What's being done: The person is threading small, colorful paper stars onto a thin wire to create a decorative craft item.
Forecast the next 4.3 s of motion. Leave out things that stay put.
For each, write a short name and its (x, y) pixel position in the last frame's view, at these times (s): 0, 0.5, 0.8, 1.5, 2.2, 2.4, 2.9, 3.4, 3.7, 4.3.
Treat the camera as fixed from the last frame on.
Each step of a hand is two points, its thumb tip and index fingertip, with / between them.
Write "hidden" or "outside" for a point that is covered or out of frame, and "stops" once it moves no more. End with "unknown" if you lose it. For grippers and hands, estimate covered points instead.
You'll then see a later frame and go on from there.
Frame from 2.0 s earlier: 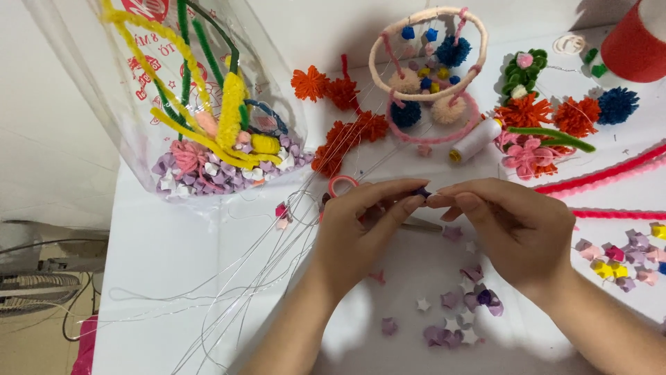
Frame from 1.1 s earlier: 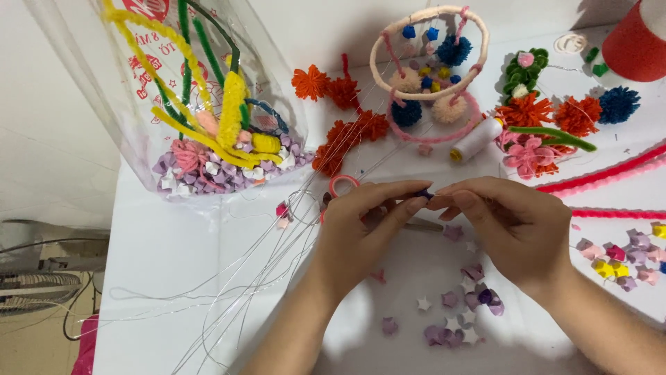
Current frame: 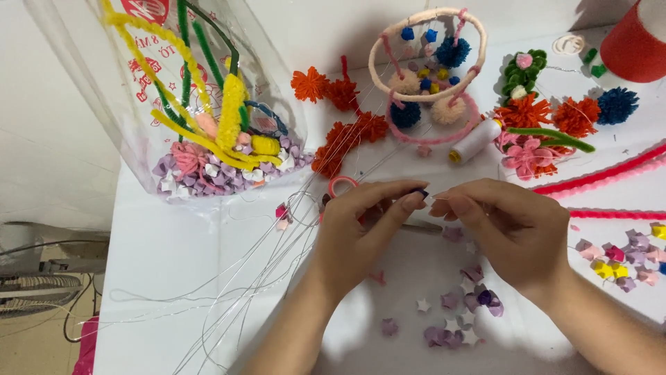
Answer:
thin needle with white thread: (437, 198) (436, 197) (439, 193) (438, 183) (431, 196) (431, 197) (430, 198) (430, 197) (430, 198) (467, 182)
left hand: (414, 200)/(424, 189) (412, 199)/(426, 192) (411, 196)/(421, 187) (421, 208)/(428, 182) (419, 204)/(425, 188) (419, 205)/(428, 188) (417, 206)/(424, 189) (419, 206)/(424, 189) (420, 205)/(426, 189) (430, 214)/(429, 195)
right hand: (460, 197)/(442, 201) (452, 194)/(440, 197) (456, 190)/(448, 196) (465, 183)/(453, 178) (452, 201)/(445, 192) (453, 201)/(445, 190) (450, 202)/(441, 192) (449, 203)/(440, 193) (450, 200)/(442, 191) (476, 175)/(459, 203)

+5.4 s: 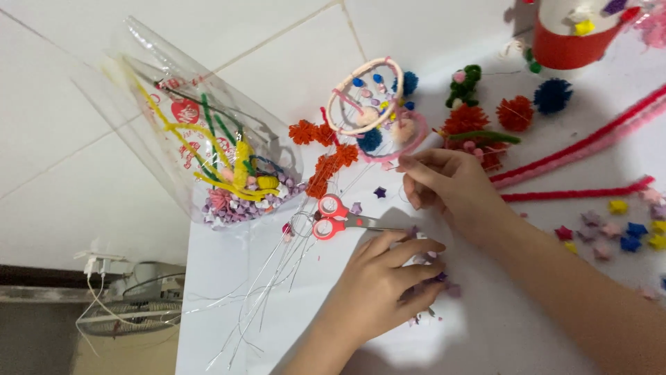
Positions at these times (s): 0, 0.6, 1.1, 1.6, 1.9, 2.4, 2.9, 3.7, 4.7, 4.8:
bright purple paper star: (441, 276) (382, 221) (387, 225) (392, 228) (392, 225) (392, 227) (392, 228) (391, 235) stops
thin needle with white thread: (396, 167) (404, 216) (404, 220) (404, 228) (419, 217) (415, 222) (414, 222) (409, 225) stops
left hand: (441, 282)/(440, 273) (387, 235)/(382, 216) (392, 235)/(389, 215) (396, 238)/(389, 222) (393, 232)/(394, 216) (396, 236)/(386, 219) (395, 237)/(385, 211) (388, 236)/(387, 216) (389, 236)/(391, 222) (388, 236)/(391, 221)
right hand: (399, 161)/(412, 184) (415, 216)/(405, 214) (409, 218)/(404, 219) (407, 226)/(406, 226) (410, 221)/(412, 221) (414, 222)/(411, 226) (410, 224)/(409, 223) (406, 233)/(406, 226) stops

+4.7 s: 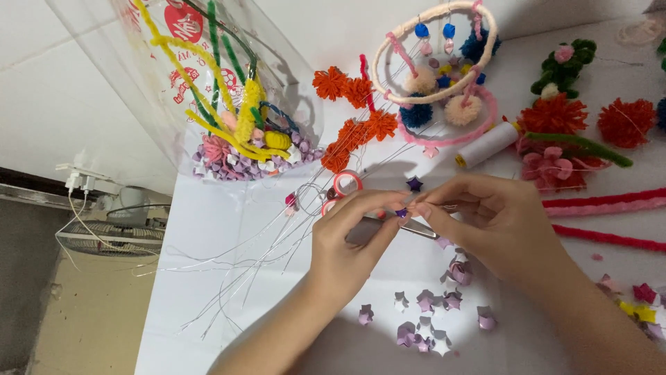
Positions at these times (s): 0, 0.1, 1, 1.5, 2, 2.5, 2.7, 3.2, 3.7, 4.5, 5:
thin needle with white thread: (425, 207) (424, 208) (427, 206) (427, 207) (426, 208) (425, 206) (422, 204) (420, 198) (418, 200) (416, 201) (419, 194)
left hand: (402, 214)/(405, 199) (400, 214)/(405, 199) (399, 214)/(404, 205) (400, 213)/(405, 204) (399, 213)/(406, 205) (411, 220)/(412, 204) (403, 218)/(399, 196) (400, 220)/(393, 196) (399, 222)/(393, 198) (395, 219)/(388, 197) (399, 216)/(396, 198)
right hand: (420, 214)/(418, 210) (421, 212)/(418, 210) (422, 212)/(424, 210) (421, 213)/(422, 211) (420, 213)/(422, 212) (421, 213)/(420, 210) (420, 213)/(419, 210) (419, 209)/(418, 197) (429, 195)/(419, 197) (432, 200)/(415, 197) (438, 188)/(420, 197)

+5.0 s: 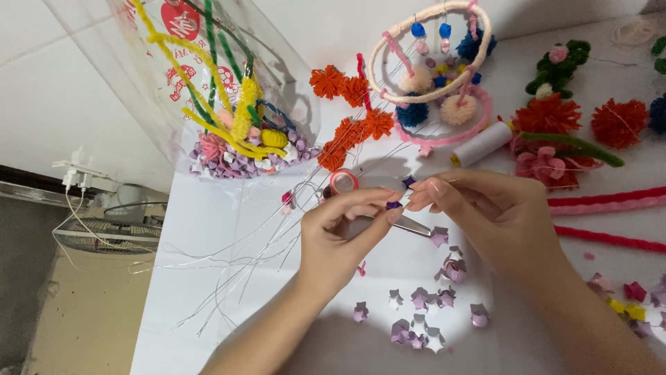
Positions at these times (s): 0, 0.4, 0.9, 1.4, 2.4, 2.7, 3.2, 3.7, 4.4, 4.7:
thin needle with white thread: (415, 193) (408, 200) (407, 206) (404, 204) stops
left hand: (396, 214)/(392, 196) (396, 213)/(388, 184) (399, 214)/(389, 180) (394, 210)/(382, 179) (394, 213)/(381, 187) (394, 213)/(384, 187) stops
right hand: (434, 186)/(416, 195) (418, 200)/(409, 197) (411, 210)/(405, 202) (410, 209)/(403, 204) (412, 209)/(405, 203) (409, 210)/(404, 205) stops

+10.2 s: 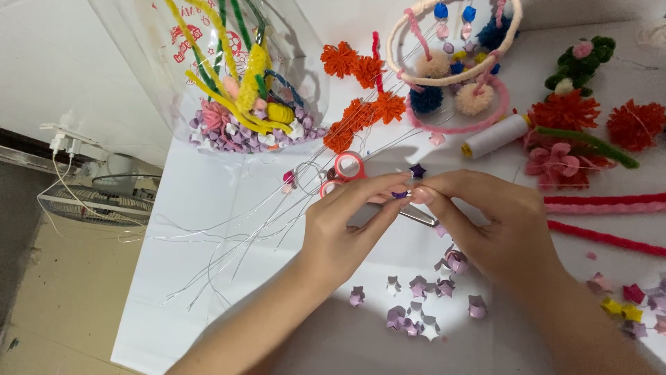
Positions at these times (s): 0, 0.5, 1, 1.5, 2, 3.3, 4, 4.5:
bright purple paper star: (400, 194) (399, 192) (400, 188) (401, 192) (403, 191) (389, 182) stops
left hand: (405, 199)/(402, 179) (399, 197)/(403, 177) (400, 198)/(400, 173) (404, 200)/(403, 175) (405, 203)/(402, 174) (390, 196)/(373, 154) (389, 197)/(379, 162) (390, 201)/(379, 168)

